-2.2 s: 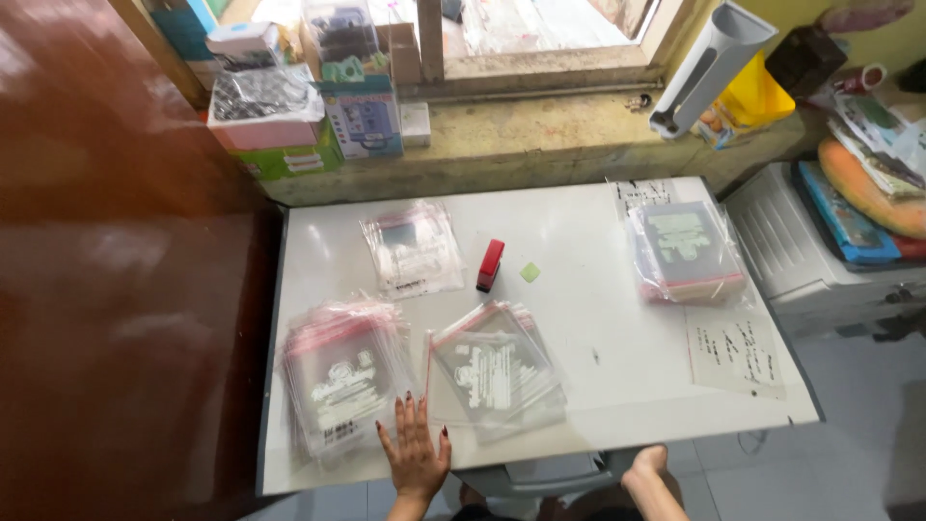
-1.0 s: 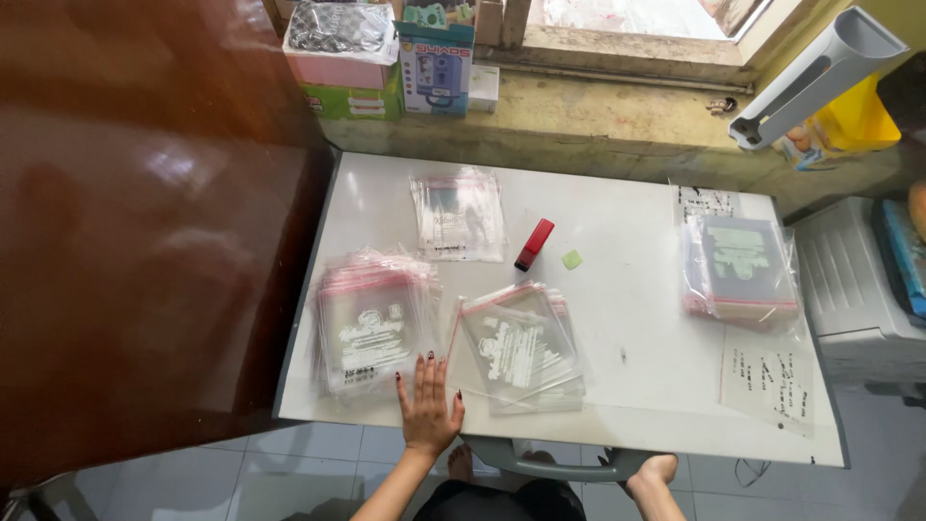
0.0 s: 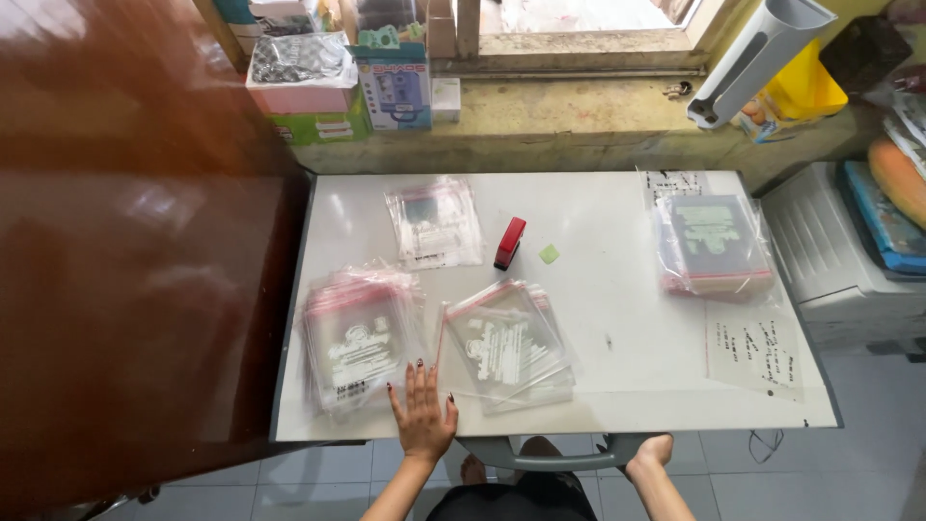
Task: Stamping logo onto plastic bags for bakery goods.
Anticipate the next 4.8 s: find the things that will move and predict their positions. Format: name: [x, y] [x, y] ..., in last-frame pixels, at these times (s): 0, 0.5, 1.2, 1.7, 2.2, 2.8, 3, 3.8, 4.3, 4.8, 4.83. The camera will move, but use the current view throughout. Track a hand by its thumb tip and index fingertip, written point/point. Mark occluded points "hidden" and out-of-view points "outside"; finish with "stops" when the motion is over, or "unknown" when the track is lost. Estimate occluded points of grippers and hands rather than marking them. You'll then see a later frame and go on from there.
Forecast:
red self-inking stamp: [509, 243] [509, 243] [509, 243] [509, 243] [509, 243] [509, 243] [509, 243] [509, 243] [501, 247] [525, 276] [527, 284]
left hand: [449, 403]/[431, 369] [449, 403]/[433, 370] [447, 403]/[431, 369] [446, 402]/[430, 369] [445, 401]/[430, 369] [445, 400]/[433, 367] [445, 398]/[436, 366] [451, 397]/[448, 368] stops
right hand: [663, 421]/[643, 409] [661, 427]/[645, 415] [664, 422]/[643, 406] [661, 420]/[644, 404] [664, 418]/[644, 402] [663, 427]/[649, 417] [662, 421]/[646, 410] [545, 386]/[544, 387] [483, 259]/[509, 207] [518, 298]/[563, 255] [519, 310]/[568, 264]

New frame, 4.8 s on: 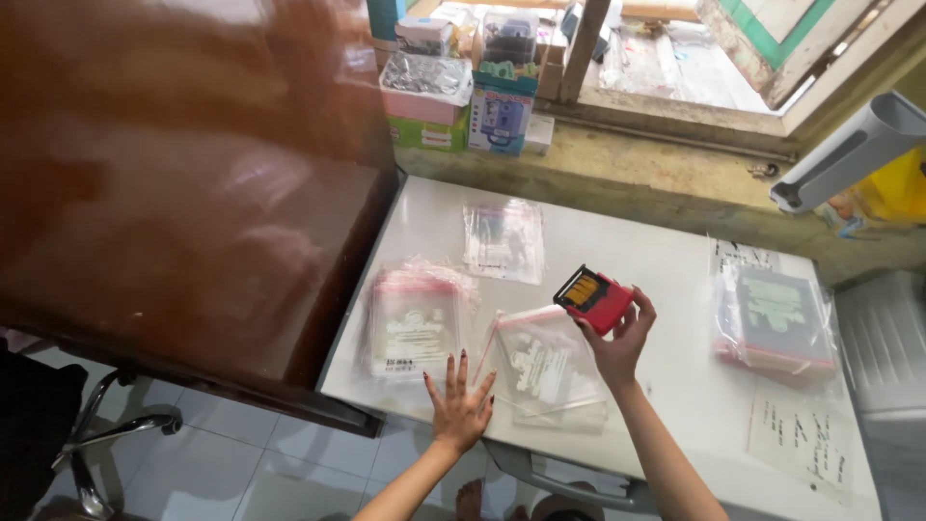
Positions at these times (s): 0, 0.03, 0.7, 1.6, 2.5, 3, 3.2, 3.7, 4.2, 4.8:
red self-inking stamp: [593, 300] [595, 306] [736, 422] [636, 408] [556, 374] [552, 378] [610, 381] [731, 463] [694, 468] [626, 404]
clear printed plastic bag: [541, 363] [541, 363] [541, 363] [566, 360] [538, 353] [538, 353] [537, 351] [636, 371] [656, 387] [656, 387]
left hand: [490, 400]/[494, 371] [490, 400]/[493, 371] [524, 411]/[518, 376] [549, 363]/[534, 341] [513, 347]/[507, 329] [513, 344]/[511, 334] [525, 341]/[522, 334] [626, 360]/[629, 342] [531, 496]/[527, 491] [476, 490]/[483, 511]
right hand: [579, 322]/[632, 291] [578, 332]/[637, 298] [765, 447]/[773, 426] [676, 401]/[652, 392] [540, 379]/[557, 355] [532, 382]/[550, 365] [605, 381]/[622, 368] [731, 453]/[760, 462] [693, 455]/[721, 459] [622, 397]/[643, 391]

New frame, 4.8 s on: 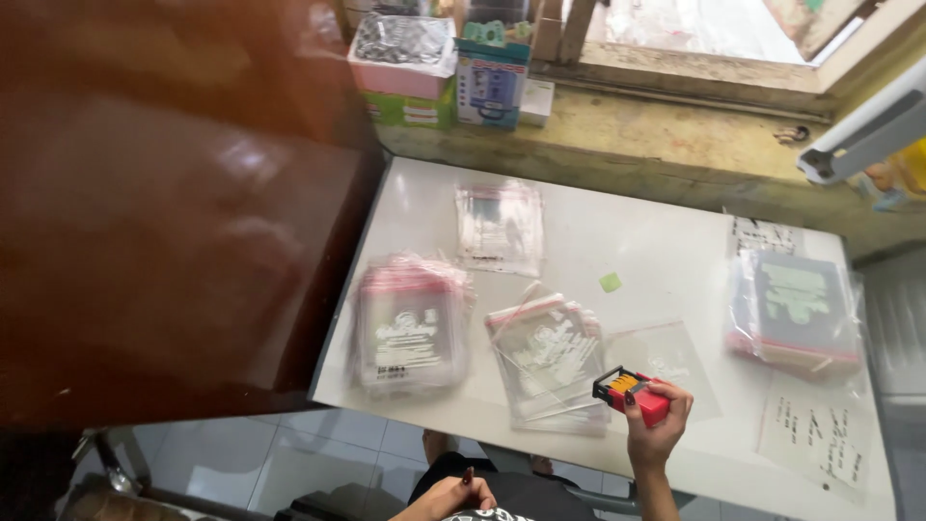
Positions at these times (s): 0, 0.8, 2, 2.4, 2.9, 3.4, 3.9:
red self-inking stamp: [632, 395] [599, 370] [740, 453] [732, 453] [682, 414] [585, 374] [580, 371]
left hand: [477, 483]/[485, 502] [472, 491]/[475, 488] [492, 481]/[511, 481] [522, 474]/[529, 472] [486, 397]/[498, 402] [517, 333]/[492, 319] [519, 331]/[513, 325]
right hand: [627, 394]/[650, 386] [600, 370]/[618, 361] [746, 456]/[770, 460] [738, 453]/[760, 457] [681, 416]/[703, 406] [566, 387]/[582, 362] [563, 383]/[578, 360]

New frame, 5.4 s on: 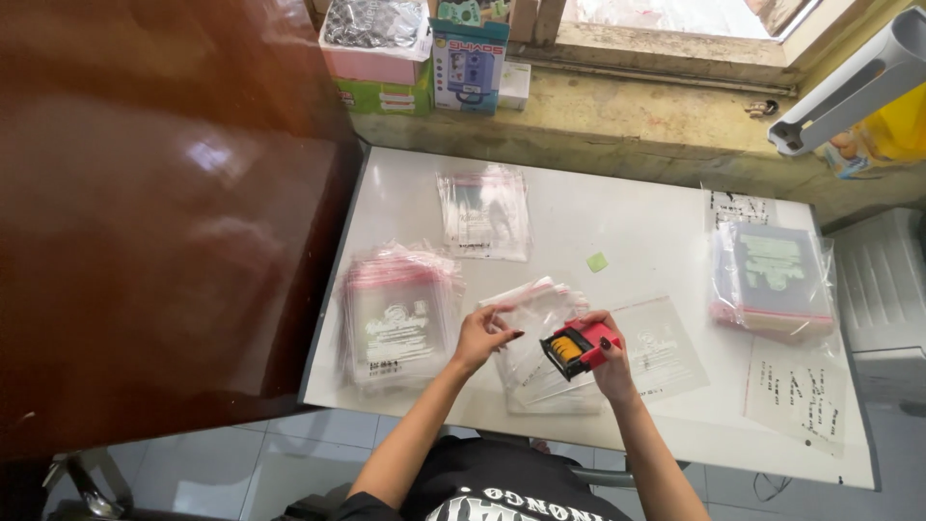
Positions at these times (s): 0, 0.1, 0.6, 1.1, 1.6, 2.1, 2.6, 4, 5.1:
red self-inking stamp: [582, 346] [581, 348] [568, 335] [580, 338] [598, 348] [572, 328] [577, 323] [607, 331] [675, 291]
clear printed plastic bag: [541, 340] [539, 342] [532, 342] [536, 341] [544, 339] [543, 345] [550, 354] [557, 342] [646, 331]
left hand: [517, 333]/[511, 308] [520, 337]/[516, 312] [517, 334]/[515, 312] [512, 328]/[513, 315] [504, 323]/[511, 311] [508, 325]/[514, 312] [516, 329]/[519, 315] [504, 314]/[510, 304] [497, 314]/[502, 301]
right hand: [607, 340]/[586, 320] [604, 339]/[582, 315] [579, 322]/[555, 305] [588, 323]/[572, 310] [628, 332]/[584, 324] [599, 313]/[567, 304] [610, 306]/[576, 298] [645, 315]/[610, 308] [683, 275]/[676, 268]

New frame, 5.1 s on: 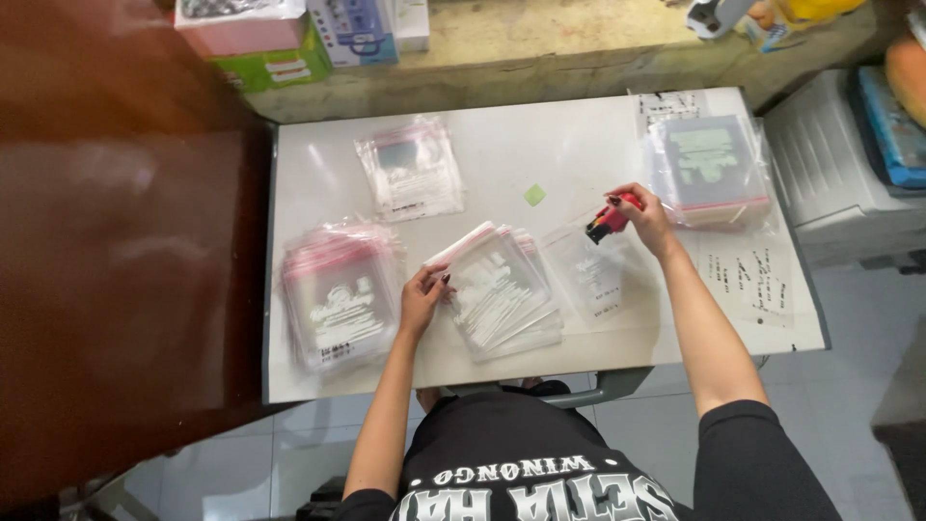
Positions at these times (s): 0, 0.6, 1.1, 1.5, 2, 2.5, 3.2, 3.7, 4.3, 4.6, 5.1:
red self-inking stamp: [613, 217] [614, 231] [524, 303] [496, 313] [614, 303] [729, 349] [636, 321] [484, 319] [494, 316] [605, 305] [674, 341]
clear printed plastic bag: [492, 287] [492, 287] [492, 287] [492, 287] [507, 273] [581, 259] [591, 259] [591, 259] [591, 259] [591, 259] hidden
clear printed plastic bag: hidden hidden hidden hidden hidden [478, 275] [478, 275] [478, 275] [477, 280] [513, 268] [584, 250]
left hand: [444, 280]/[447, 266] [444, 277]/[449, 262] [441, 275]/[444, 263] [440, 277]/[444, 266] [456, 254]/[462, 245] [560, 219]/[565, 213] [472, 234]/[464, 216] [445, 271]/[434, 248] [444, 267]/[446, 255] [478, 244]/[487, 233] [546, 223]/[547, 217]
right hand: [618, 199]/[612, 193] [618, 213]/[612, 209] [516, 318]/[525, 286] [484, 329]/[495, 302] [621, 304]/[630, 289] [749, 354]/[754, 339] [639, 328]/[651, 303] [464, 333]/[482, 312] [479, 325]/[495, 305] [598, 301]/[620, 293] [672, 335]/[693, 335]

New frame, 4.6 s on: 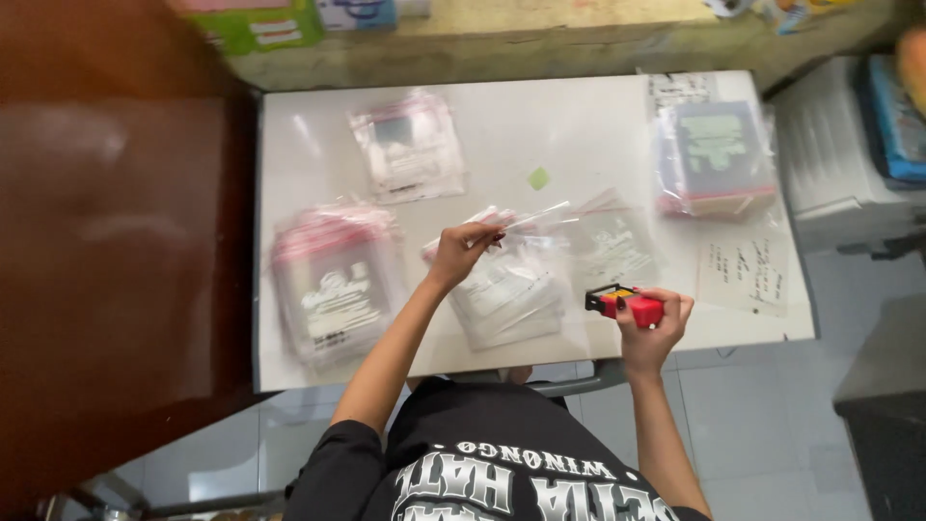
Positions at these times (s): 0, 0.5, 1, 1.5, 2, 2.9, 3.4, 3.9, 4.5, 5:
red self-inking stamp: [625, 305] [693, 341] [594, 323] [504, 321] [497, 323] [636, 375] [652, 365] [663, 347] [592, 299] [511, 307]
clear printed plastic bag: [530, 263] [601, 242] [604, 249] [604, 249] [604, 249] hidden hidden hidden hidden hidden
clear printed plastic bag: hidden [498, 272] [498, 272] [498, 272] [485, 275] [591, 247] [605, 238] [603, 245] stops
clear printed plastic bag: hidden hidden hidden hidden hidden [514, 282] [514, 282] [506, 276] [492, 274] [482, 276]
left hand: [493, 236]/[503, 225] [562, 211]/[562, 206] [498, 215]/[495, 199] [459, 257]/[453, 241] [457, 257]/[455, 254] [548, 198]/[549, 199] [577, 207]/[562, 203] [539, 219]/[506, 179] [438, 238]/[440, 239] [430, 255]/[431, 253]
right hand: [618, 301]/[642, 293] [692, 336]/[712, 335] [585, 330]/[608, 305] [481, 331]/[505, 309] [483, 334]/[507, 311] [628, 372]/[660, 373] [646, 364]/[674, 363] [659, 348]/[684, 343] [587, 308]/[604, 280] [497, 329]/[504, 303]

